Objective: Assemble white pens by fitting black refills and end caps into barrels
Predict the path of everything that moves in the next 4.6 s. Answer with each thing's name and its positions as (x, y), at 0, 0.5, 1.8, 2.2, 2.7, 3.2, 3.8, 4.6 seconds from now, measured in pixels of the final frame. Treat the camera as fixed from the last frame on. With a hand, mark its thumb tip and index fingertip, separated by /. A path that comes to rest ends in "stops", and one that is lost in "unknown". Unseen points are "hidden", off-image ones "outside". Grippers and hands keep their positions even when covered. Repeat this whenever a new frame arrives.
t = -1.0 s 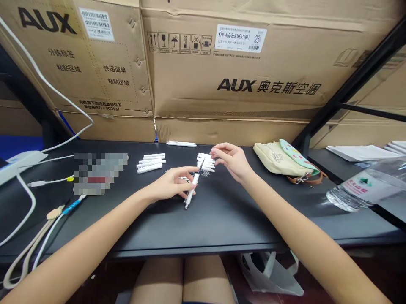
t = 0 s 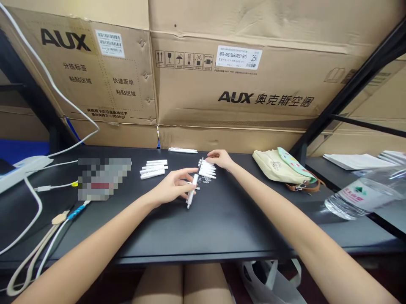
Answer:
white pen barrel with refill: (193, 188) (192, 189) (194, 185) (198, 177) (199, 178) (199, 179) (199, 175) (186, 171)
white tapered pen cap: (210, 159) (211, 148) (208, 165) (211, 170) (210, 173) (210, 174) (209, 171) (194, 180)
left hand: (199, 186)/(200, 171) (199, 187)/(200, 172) (201, 184)/(201, 180) (200, 180)/(202, 179) (198, 181)/(201, 179) (198, 181)/(201, 180) (196, 177)/(197, 177) (176, 159)/(169, 155)
right hand: (206, 159)/(208, 157) (208, 147)/(212, 150) (205, 168)/(204, 170) (206, 178)/(204, 172) (210, 171)/(212, 175) (209, 168)/(213, 179) (209, 171)/(210, 175) (194, 184)/(192, 187)

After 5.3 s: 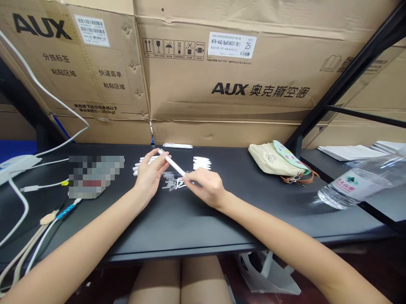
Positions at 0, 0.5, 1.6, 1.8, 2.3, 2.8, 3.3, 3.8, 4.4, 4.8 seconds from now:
white pen barrel with refill: (177, 167) (179, 146) (176, 149) stops
white pen barrel: hidden hidden hidden hidden hidden hidden hidden hidden (145, 171) (159, 170)
white tapered pen cap: (186, 176) (190, 145) hidden hidden hidden hidden hidden hidden hidden hidden
translucent pen clicker: hidden hidden (167, 182) (162, 176) (183, 169) (186, 172) (189, 170) (192, 164) (192, 166) (198, 165)
left hand: (167, 154)/(160, 150) (156, 149)/(147, 147) (162, 188)/(163, 191) (162, 179)/(162, 183) (183, 172)/(185, 173) (184, 175)/(185, 176) (159, 169)/(146, 160) (162, 168)/(162, 164) (151, 175)/(148, 177) (168, 165)/(165, 168)
right hand: (186, 179)/(183, 182) (191, 147)/(193, 149) (186, 190)/(188, 193) (189, 180)/(191, 183) (195, 170)/(191, 171) (194, 169)/(191, 169) (189, 171)/(188, 167) (194, 167)/(192, 163) (193, 169)/(191, 166) (197, 164)/(196, 163)

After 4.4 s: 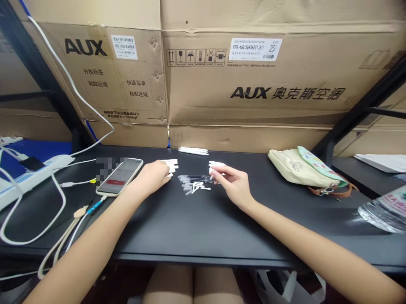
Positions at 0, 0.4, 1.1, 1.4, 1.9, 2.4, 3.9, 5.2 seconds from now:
white pen barrel: (164, 172) (179, 173) (206, 195) (201, 186) (203, 186) (203, 187) (215, 166) (210, 179)
left hand: (169, 177)/(166, 179) (188, 168)/(184, 171) (212, 188)/(214, 189) (204, 177)/(209, 175) (206, 177)/(210, 176) (206, 177)/(210, 178) (178, 152)/(181, 159) (204, 197)/(214, 192)
right hand: (213, 174)/(210, 170) (218, 169)/(216, 168) (213, 178)/(209, 177) (203, 203)/(199, 168) (204, 204)/(201, 165) (207, 202)/(202, 165) (213, 160)/(213, 166) (212, 166)/(215, 167)

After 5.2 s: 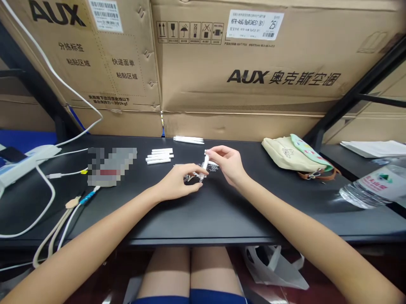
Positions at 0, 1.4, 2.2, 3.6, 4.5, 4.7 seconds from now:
white pen barrel: (205, 165) (205, 168) (206, 167) (201, 169) (178, 153) (186, 165)
black pen refill: hidden hidden hidden hidden (196, 149) (214, 140)
left hand: (199, 184)/(209, 178) (198, 180)/(208, 180) (202, 188)/(209, 179) (206, 176)/(198, 171) (184, 152)/(180, 149) (194, 159)/(192, 161)
right hand: (207, 152)/(210, 154) (206, 154)/(208, 155) (206, 154)/(210, 155) (202, 156)/(205, 156) (198, 152)/(198, 153) (224, 136)/(225, 139)

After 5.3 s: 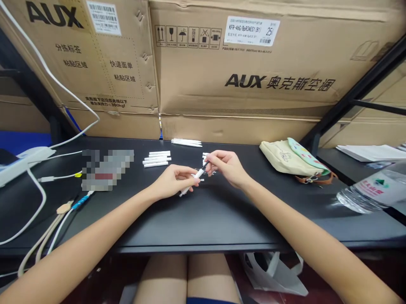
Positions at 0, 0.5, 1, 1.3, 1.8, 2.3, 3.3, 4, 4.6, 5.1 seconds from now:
white tapered pen cap: hidden hidden hidden hidden hidden (214, 155) (219, 147) (217, 152) (213, 153) (204, 163)
black pen refill: (206, 165) (202, 154) (201, 157) (205, 162) (205, 163) (203, 158) (205, 162) (205, 163) (204, 163) hidden
left hand: (201, 182)/(203, 180) (199, 175)/(198, 174) (200, 177)/(200, 168) (201, 178)/(203, 166) (202, 179)/(204, 166) (201, 175)/(201, 161) (200, 178)/(202, 165) stops
right hand: (208, 155)/(205, 162) (216, 175)/(211, 178) (214, 172)/(212, 170) (213, 152)/(215, 152) (211, 155)/(212, 154) (216, 155)/(217, 155) (224, 144)/(223, 141) (221, 140)/(220, 147) (217, 145)/(218, 150) (209, 154)/(208, 156)

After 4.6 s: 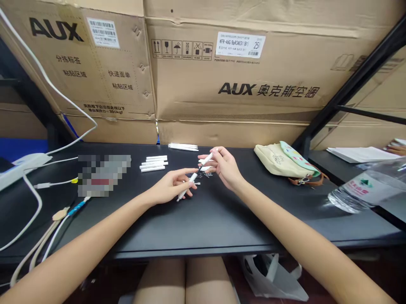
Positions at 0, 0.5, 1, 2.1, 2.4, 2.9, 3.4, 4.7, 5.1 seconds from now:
white pen barrel: (188, 186) (186, 181) (183, 177) (185, 178) (185, 178) (177, 164) (182, 163) (188, 153) (181, 151)
white tapered pen cap: (208, 158) (200, 167) (198, 171) (202, 173) (201, 173) (194, 165) (197, 172) (204, 156) (192, 151)
left hand: (198, 184)/(199, 172) (195, 183)/(197, 173) (192, 179)/(195, 178) (190, 178)/(192, 186) (189, 178)/(192, 186) (180, 165)/(176, 161) (171, 156)/(168, 153) (166, 152)/(158, 153) (170, 160)/(165, 159)
right hand: (211, 150)/(214, 155) (205, 159)/(204, 161) (200, 164)/(207, 173) (203, 164)/(210, 182) (202, 167)/(209, 182) (200, 168)/(202, 169) (195, 174)/(194, 175) (201, 158)/(201, 157) (193, 154)/(190, 155)

